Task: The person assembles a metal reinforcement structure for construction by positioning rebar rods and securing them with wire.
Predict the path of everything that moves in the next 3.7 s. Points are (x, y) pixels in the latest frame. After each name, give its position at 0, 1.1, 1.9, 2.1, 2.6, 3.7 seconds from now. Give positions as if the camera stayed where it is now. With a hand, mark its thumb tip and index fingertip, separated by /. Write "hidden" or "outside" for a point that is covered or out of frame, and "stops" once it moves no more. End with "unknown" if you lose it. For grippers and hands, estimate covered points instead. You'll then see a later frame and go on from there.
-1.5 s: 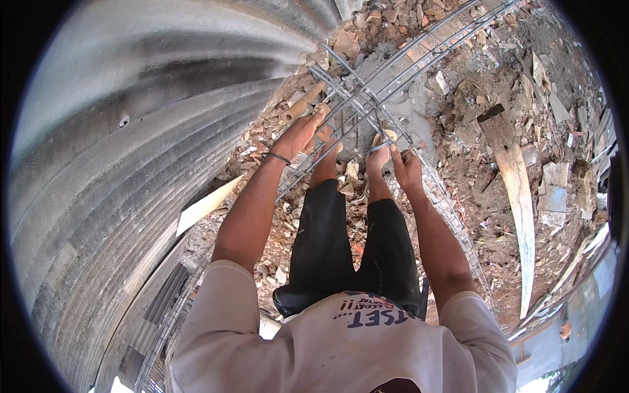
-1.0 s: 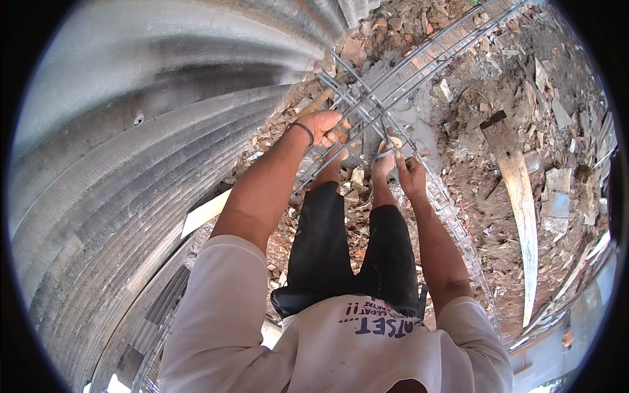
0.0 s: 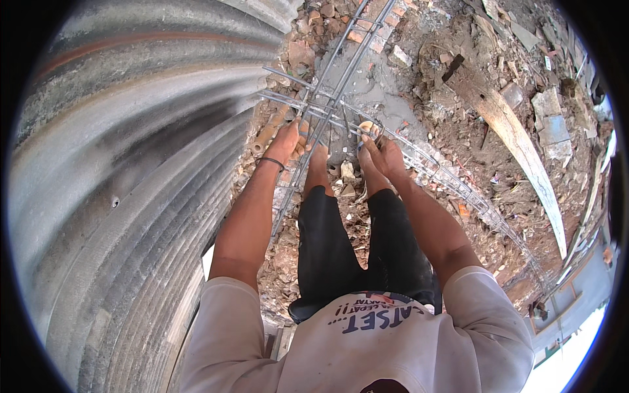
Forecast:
steel rebar cage with protruding ends: (447, 179) (431, 173) (421, 159) (421, 159) (421, 159) (389, 136)
right hand: (365, 140)/(376, 144) (372, 142)/(384, 139) (350, 125)/(349, 134) (348, 126)/(348, 135) (358, 123)/(354, 135) (363, 115)/(362, 107)

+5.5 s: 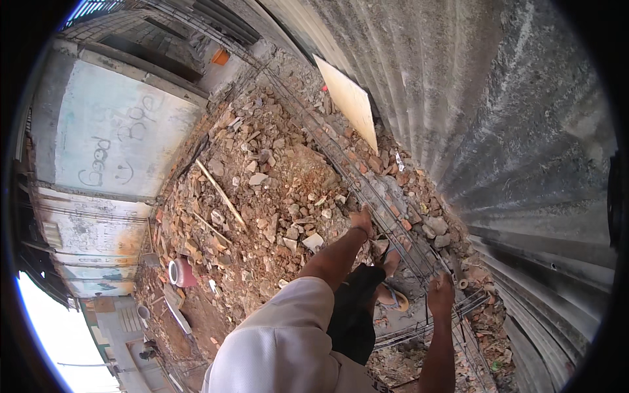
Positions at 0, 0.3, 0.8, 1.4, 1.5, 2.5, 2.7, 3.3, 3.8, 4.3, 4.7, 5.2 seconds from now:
long steel rebar cage: (378, 206) (375, 197) (350, 178) (320, 150) (310, 132) (285, 106) (291, 103) (306, 107) (301, 109) (300, 108) (304, 108) (306, 114)
left hand: (366, 203)/(369, 210) (383, 234)/(374, 212) (314, 235)/(312, 229) (216, 209)/(222, 215) (235, 160)/(243, 168) (269, 94)/(276, 90) (277, 91)/(285, 88) (298, 95)/(302, 94) (292, 94)/(297, 94) (294, 95)/(300, 96) (295, 95)/(302, 95) (298, 101)/(305, 102)
right hand: (435, 277)/(440, 271) (423, 272)/(433, 261) (416, 262)/(428, 250) (392, 215)/(411, 200) (361, 178)/(380, 165) (322, 133)/(325, 140) (329, 132)/(331, 141) (347, 139)/(352, 147) (340, 138)/(345, 147) stops

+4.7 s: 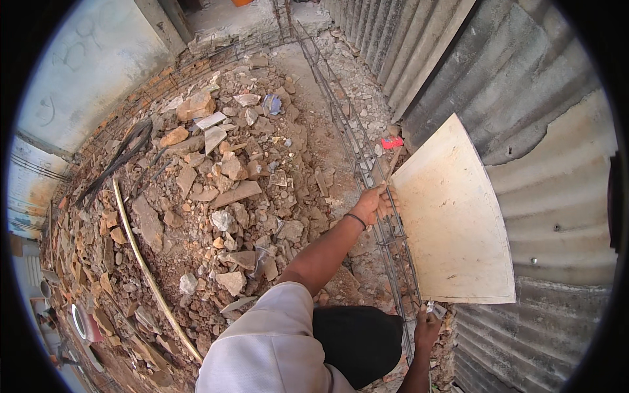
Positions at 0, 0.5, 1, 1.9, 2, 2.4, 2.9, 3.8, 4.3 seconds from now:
long steel rebar cage: (383, 216) (373, 218) (377, 223) (395, 294) (397, 307) (426, 353) (422, 380) (423, 380) (355, 257)
left hand: (383, 181)/(393, 190) (371, 185)/(380, 193) (373, 185)/(380, 194) (375, 192)/(366, 180) (387, 222)/(377, 214) (439, 350)/(440, 338) outside/(414, 387) outside/(420, 392) (386, 381)/(389, 368)
right hand: (422, 310)/(422, 324) (410, 298)/(412, 313) (409, 294)/(410, 308) (404, 306)/(415, 300) (409, 329)/(417, 324) outside outside outside outside

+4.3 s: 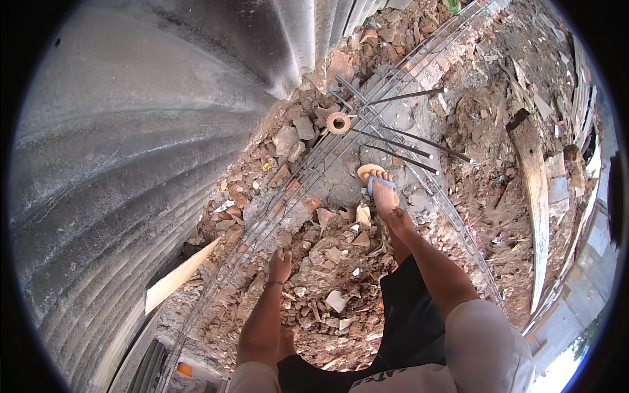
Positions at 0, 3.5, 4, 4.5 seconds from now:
left hand: (293, 252)/(283, 247) (286, 376)/(283, 386) stops

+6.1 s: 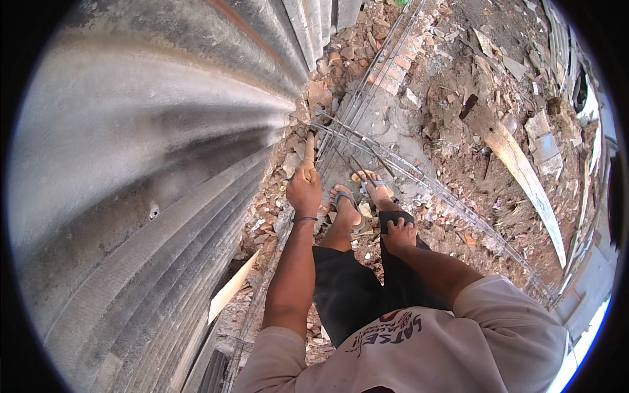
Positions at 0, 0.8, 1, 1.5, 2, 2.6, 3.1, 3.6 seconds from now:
long steel rebar cage: (329, 147) (329, 147) (329, 147) (329, 147) (329, 147) (329, 147) (329, 147) (313, 170)
steel rebar cage with protruding ends: (450, 198) (450, 198) (450, 198) (450, 198) (450, 198) (450, 198) (450, 198) (425, 184)
left hand: (313, 172)/(306, 169) (311, 172)/(304, 170) (309, 171)/(302, 169) (314, 162)/(307, 161) (316, 157)/(311, 159) (307, 168)/(306, 166) (303, 167)/(301, 163) (330, 188)/(323, 184)
right hand: (387, 236)/(396, 225) (411, 235)/(423, 224) (420, 224)/(428, 213) (434, 216)/(436, 208) (439, 189)/(443, 181) (401, 178)/(407, 176) (398, 169)/(403, 169) (381, 171)/(384, 169)

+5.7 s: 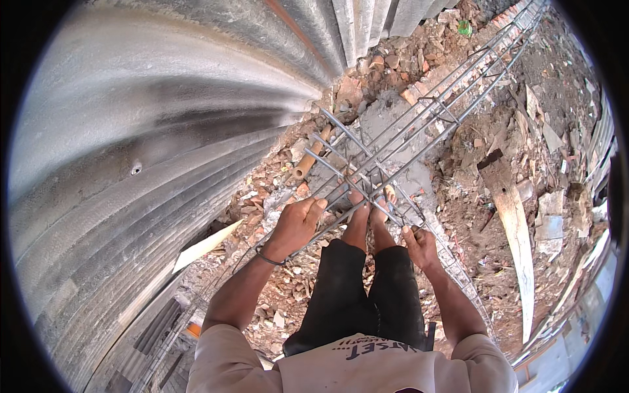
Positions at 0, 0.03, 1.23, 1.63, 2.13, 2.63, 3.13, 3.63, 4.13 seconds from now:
long steel rebar cage: (329, 192) (329, 192) (288, 171) (320, 196) (327, 194) (328, 193) (328, 193) (327, 195) (330, 189)
steel rebar cage with protruding ends: (447, 255) (447, 256) (431, 223) (432, 237) (437, 235) (434, 235) (444, 266) (443, 278) (436, 234)
left hand: (324, 202)/(315, 214) (323, 202)/(314, 215) (256, 179)/(251, 198) (303, 206)/(293, 222) (327, 214)/(318, 228) (327, 208)/(321, 214) (320, 201)/(317, 208) (319, 201)/(312, 210) (325, 192)/(316, 207)
right hand: (404, 228)/(412, 243) (404, 229)/(412, 244) (426, 238)/(431, 255) (420, 240)/(425, 256) (421, 231)/(426, 247) (421, 230)/(425, 247) (410, 241)/(417, 259) (399, 242)/(405, 256) (415, 225)/(421, 241)

